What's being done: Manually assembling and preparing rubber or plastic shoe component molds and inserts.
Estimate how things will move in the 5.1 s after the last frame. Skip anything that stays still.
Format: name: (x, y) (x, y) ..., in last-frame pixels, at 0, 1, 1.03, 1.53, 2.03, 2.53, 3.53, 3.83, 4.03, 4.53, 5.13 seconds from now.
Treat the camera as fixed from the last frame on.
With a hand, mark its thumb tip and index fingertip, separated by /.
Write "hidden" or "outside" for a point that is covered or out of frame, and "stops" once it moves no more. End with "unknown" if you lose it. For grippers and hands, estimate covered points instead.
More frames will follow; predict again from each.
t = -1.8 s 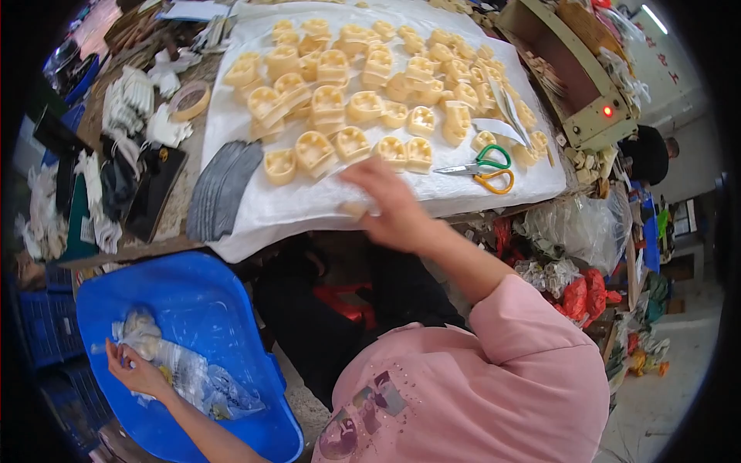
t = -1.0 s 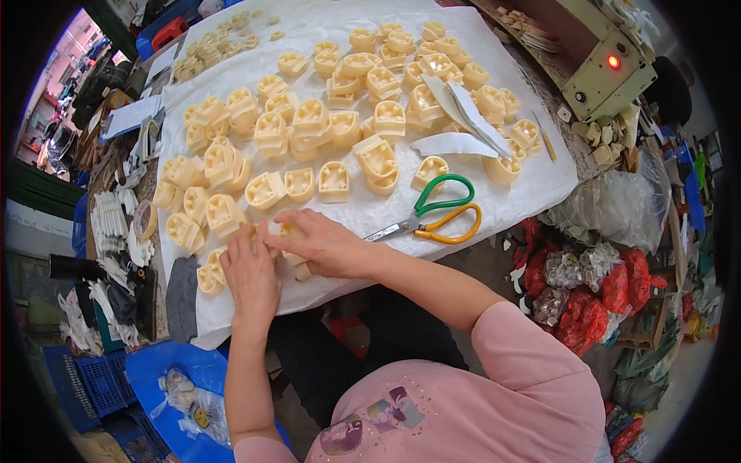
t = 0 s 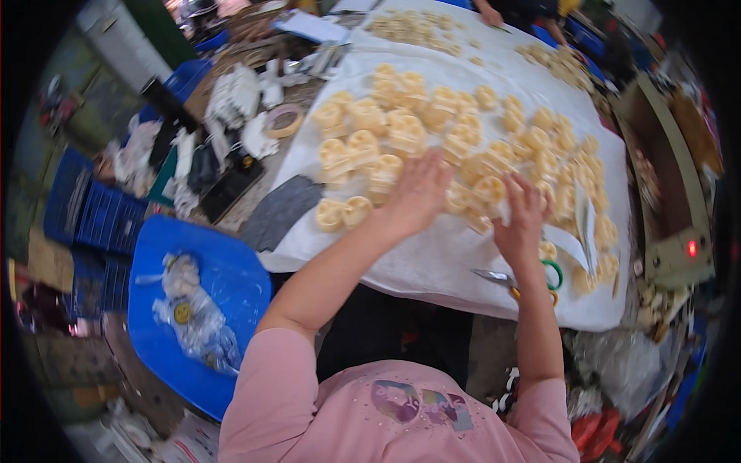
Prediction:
stack of white curved strips: (257, 137) (257, 137) (257, 137) (254, 139) (270, 93) (368, 233) (385, 242) (393, 245) (399, 245) (405, 246) (400, 240)
left hand: (439, 196)/(446, 165) (291, 175)/(293, 151) (277, 177)/(278, 153) (244, 175)/(245, 161) (239, 175)/(240, 159) (312, 242)/(344, 231) (362, 291)/(366, 293) (380, 319)/(384, 308) (360, 319)/(357, 316) (381, 260)/(387, 252) (376, 259)/(385, 252)
right hand: (501, 216)/(504, 175) (318, 158)/(310, 130) (302, 162)/(294, 135) (276, 157)/(260, 144) (290, 105)/(279, 83) (418, 277)/(385, 255) (426, 271)/(408, 257) (443, 272)/(428, 252) (492, 286)/(487, 263) (516, 298)/(520, 274) (512, 303)/(519, 290)

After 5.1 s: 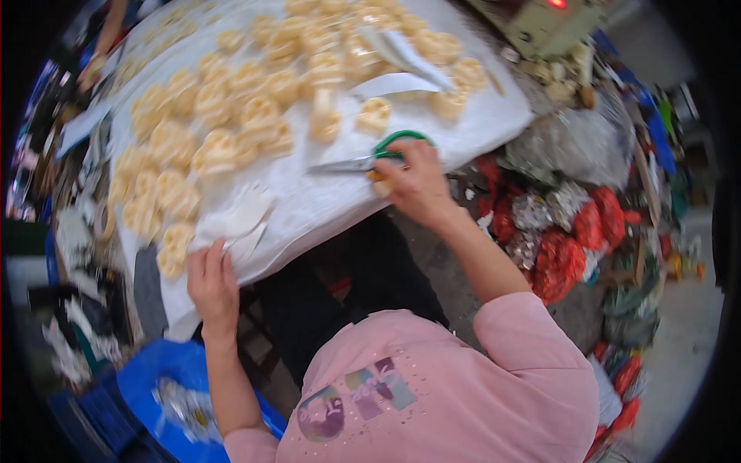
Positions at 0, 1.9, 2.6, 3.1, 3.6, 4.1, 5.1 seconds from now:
green and yellow handled scissors: (380, 160) (501, 85) stops
left hand: (223, 257)/(221, 247) (362, 241)/(361, 230) (360, 227)/(359, 215) (361, 230)/(361, 216) (360, 221)/(360, 208) (379, 208)/(383, 186) (309, 197)/(294, 175)
right hand: (388, 181)/(380, 165) outside outside outside outside outside (367, 190)/(338, 167)

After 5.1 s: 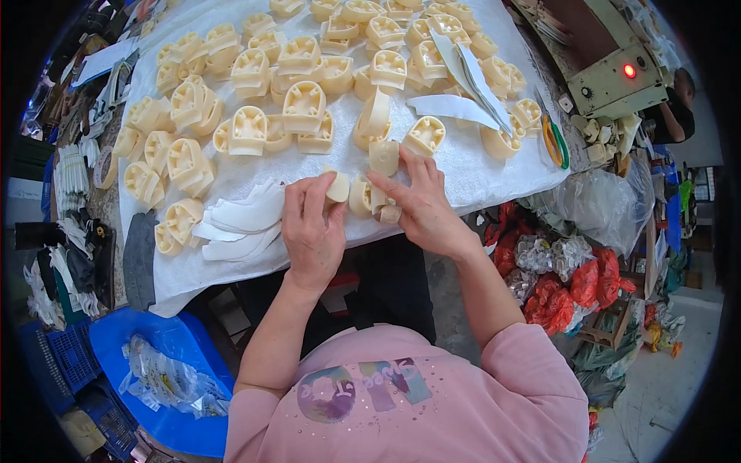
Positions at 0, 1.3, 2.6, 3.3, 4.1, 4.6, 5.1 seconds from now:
white strip with metallic pink face: hidden hidden hidden hidden (291, 256) (299, 249) (277, 268)
small cream plastic heel: hidden (433, 167) (419, 177) (419, 177) (419, 177) (413, 167) (316, 278)
small cream plastic heel: (364, 197) hidden (330, 196) stops
small cream plastic heel: (337, 186) (305, 178) stops
left hand: (338, 204)/(330, 178) (366, 208)/(376, 190) (263, 247)/(262, 238) (267, 248)/(264, 226) (307, 283)/(294, 254) (294, 253)/(309, 226) (282, 273)/(307, 243)
right hand: (399, 209)/(376, 179) (424, 190)/(416, 158) (279, 224)/(275, 217) (282, 215)/(274, 207) (325, 268)/(323, 257) (431, 192)/(419, 167) (325, 276)/(322, 272)

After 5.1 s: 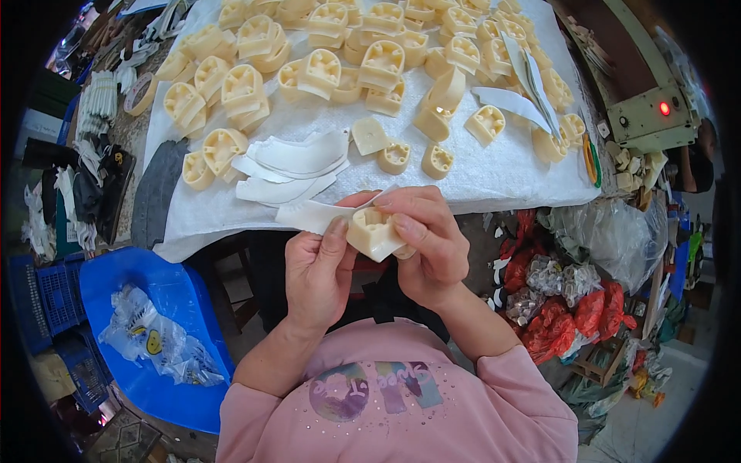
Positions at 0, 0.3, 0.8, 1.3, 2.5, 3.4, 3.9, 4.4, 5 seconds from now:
white strip with metallic pink face: (328, 215) (326, 219) (338, 223) (357, 223) (357, 245) (381, 243) (388, 281) (382, 249) (387, 242)
small cream plastic heel: (374, 231) (368, 240) (367, 230) (363, 223) (359, 244) (383, 245) (387, 279) (383, 252) (379, 241)
left hand: (335, 220)/(365, 196) (322, 226)/(360, 198) (339, 241)/(356, 202) (345, 226)/(348, 215) (363, 255)/(359, 251) (370, 261)/(373, 255) (376, 286)/(381, 284) (371, 248)/(365, 232) (380, 249)/(368, 243)
right hand: (383, 232)/(395, 218) (378, 238)/(383, 229) (377, 235)/(382, 222) (392, 245)/(378, 233) (380, 267)/(366, 251) (406, 254)/(385, 237) (393, 288)/(373, 238) (388, 256)/(378, 238) (410, 263)/(404, 221)

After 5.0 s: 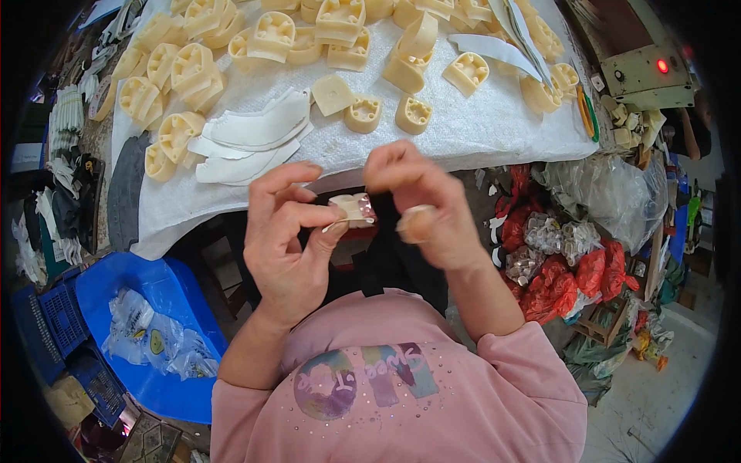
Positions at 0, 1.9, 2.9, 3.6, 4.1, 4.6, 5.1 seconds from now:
white strip with metallic pink face: (359, 210) (346, 223) (346, 229) (337, 222) (165, 299) hidden hidden
small cream plastic heel: (351, 210) (345, 219) (347, 222) (336, 219) (165, 299) hidden hidden
left hand: (351, 219)/(336, 214) (305, 227)/(315, 153) (355, 227)/(336, 189) (356, 210)/(323, 192) (167, 286)/(160, 284) (158, 257)/(142, 245) (284, 178)/(295, 149)
right hand: (383, 233)/(373, 184) (374, 198)/(335, 183) (358, 194)/(349, 191) (347, 199)/(328, 180) (325, 128)/(302, 107) (314, 126)/(295, 113) (329, 67)/(313, 47)

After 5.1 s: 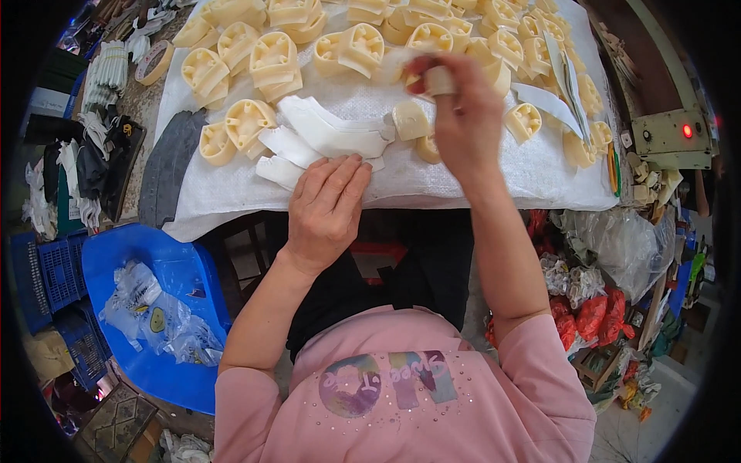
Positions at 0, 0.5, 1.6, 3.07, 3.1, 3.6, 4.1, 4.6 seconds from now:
stack of white curved strips: (321, 141) (349, 154) stops
white strip with metallic pink face: hidden (361, 194) (380, 193) (392, 215) (393, 213) (407, 222) (400, 238) (390, 223)
small cream plastic heel: (477, 155) (477, 155) (503, 215) (406, 214) (406, 213) (420, 220) (406, 237) (393, 213)
left hand: (347, 189)/(367, 165) (390, 205)/(386, 165) (376, 198)/(401, 172) (376, 217)/(381, 204) (379, 217)/(383, 204) (396, 227)/(400, 199) (409, 238)/(392, 236) (377, 232)/(387, 228)
right hand: (418, 97)/(410, 75) (407, 228)/(410, 208) (490, 227)/(520, 193) (420, 240)/(423, 225) (419, 241)/(422, 225) (427, 231)/(428, 220) (416, 256)/(410, 246) (399, 278)/(408, 238)

